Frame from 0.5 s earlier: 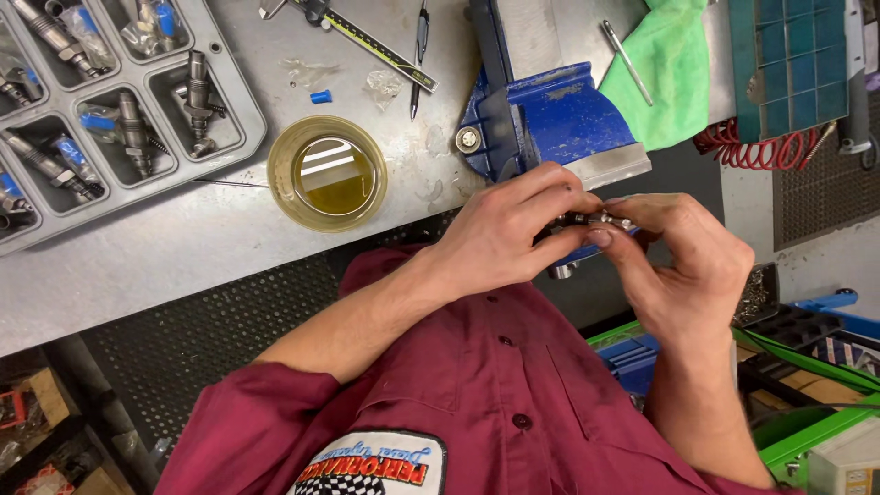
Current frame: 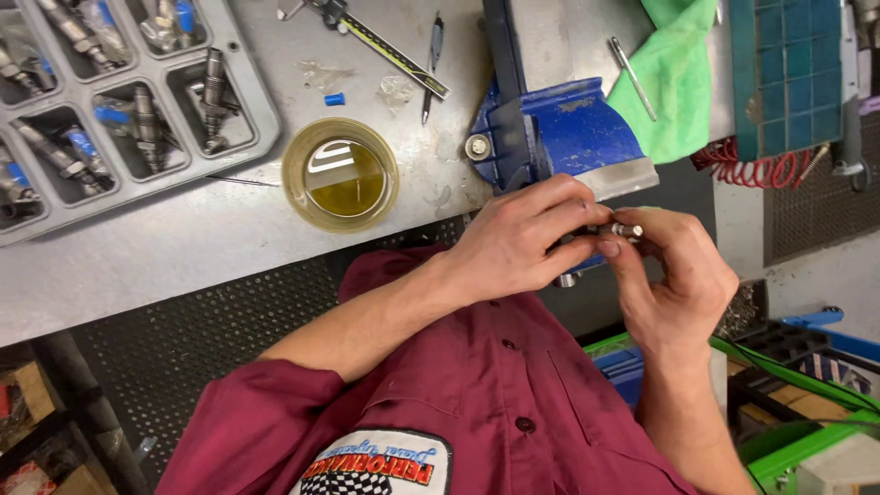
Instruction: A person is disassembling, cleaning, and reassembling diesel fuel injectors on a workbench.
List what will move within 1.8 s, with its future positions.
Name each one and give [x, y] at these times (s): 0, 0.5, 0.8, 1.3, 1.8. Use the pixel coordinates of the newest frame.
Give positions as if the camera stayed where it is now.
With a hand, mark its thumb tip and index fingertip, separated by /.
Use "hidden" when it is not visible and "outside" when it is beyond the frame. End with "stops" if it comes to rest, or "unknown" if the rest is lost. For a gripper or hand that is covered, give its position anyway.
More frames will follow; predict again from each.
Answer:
left hand: [597, 237]/[606, 217] [465, 230]/[474, 205] [8, 154]/[10, 141] outside outside

